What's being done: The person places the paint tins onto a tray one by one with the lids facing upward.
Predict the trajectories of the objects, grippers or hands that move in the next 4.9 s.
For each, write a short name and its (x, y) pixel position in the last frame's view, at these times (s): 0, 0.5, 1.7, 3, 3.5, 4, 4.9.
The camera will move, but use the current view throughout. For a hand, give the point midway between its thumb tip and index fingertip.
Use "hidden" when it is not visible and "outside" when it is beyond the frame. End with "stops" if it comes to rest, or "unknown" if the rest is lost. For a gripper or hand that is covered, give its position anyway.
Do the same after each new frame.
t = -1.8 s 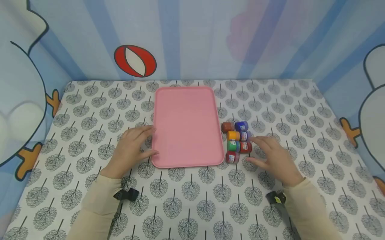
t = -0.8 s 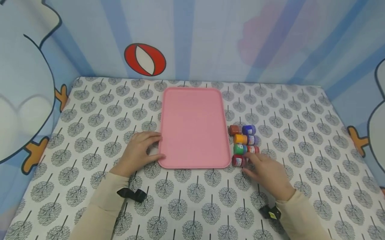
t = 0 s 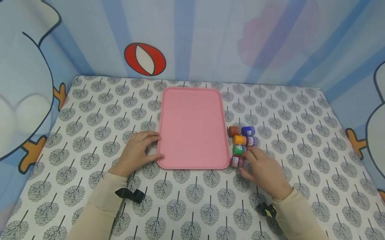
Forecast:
dark red paint tin: (237, 162) (231, 155) (205, 158) stops
right hand: (237, 159) (231, 155) (202, 155) (227, 144) (235, 147) stops

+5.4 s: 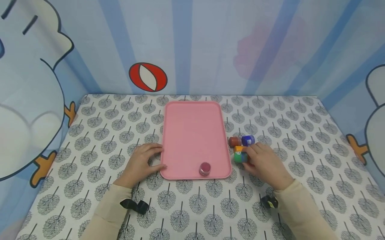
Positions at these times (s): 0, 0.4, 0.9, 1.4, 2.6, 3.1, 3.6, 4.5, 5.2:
green paint tin: (240, 157) (238, 156) (233, 154) (224, 155) (210, 156) (207, 157) stops
right hand: (238, 154) (235, 153) (228, 151) (222, 151) (209, 152) (205, 154) (203, 153) (205, 152) (213, 149)

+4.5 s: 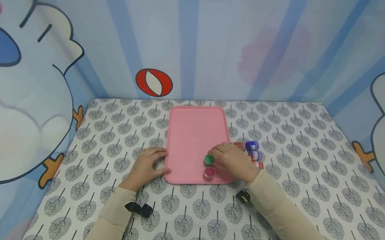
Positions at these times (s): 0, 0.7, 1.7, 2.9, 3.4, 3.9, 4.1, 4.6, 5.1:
yellow paint tin: (249, 159) (249, 159) (249, 159) (244, 160) (245, 159) (244, 159) (244, 157) (242, 156) (240, 154)
right hand: (209, 156) (217, 154) (228, 153) (241, 155) (240, 157) (239, 157) (239, 156) (237, 156) (234, 152)

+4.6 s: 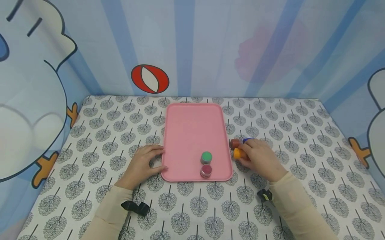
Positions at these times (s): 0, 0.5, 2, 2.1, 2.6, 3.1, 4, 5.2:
yellow paint tin: (239, 154) (237, 152) (232, 151) (232, 151) (229, 150) (224, 149) (216, 147) (209, 147)
right hand: (235, 153) (231, 149) (226, 149) (226, 149) (224, 147) (219, 146) (211, 145) (206, 144)

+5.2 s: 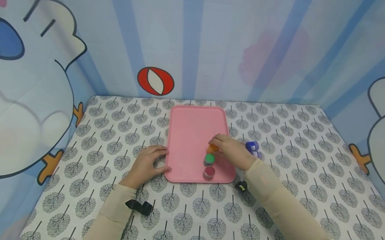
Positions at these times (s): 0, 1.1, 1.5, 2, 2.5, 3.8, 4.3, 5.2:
right hand: (209, 145) (207, 148) (209, 147) (214, 144) (223, 143) (237, 149) (245, 155) (252, 161)

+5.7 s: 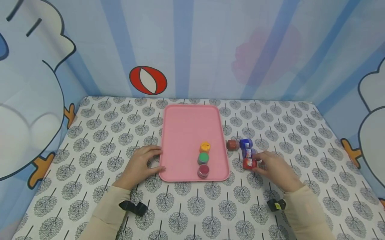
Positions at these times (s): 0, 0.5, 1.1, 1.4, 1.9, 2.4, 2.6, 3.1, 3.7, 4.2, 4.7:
bright red paint tin: (250, 164) (250, 164) (250, 165) (250, 164) (250, 163) (246, 163) (244, 163) (241, 163) (238, 163) (234, 163) (226, 166)
right hand: (247, 160) (247, 162) (247, 162) (247, 161) (244, 161) (240, 161) (239, 160) (236, 160) (232, 160) (229, 160) (222, 163)

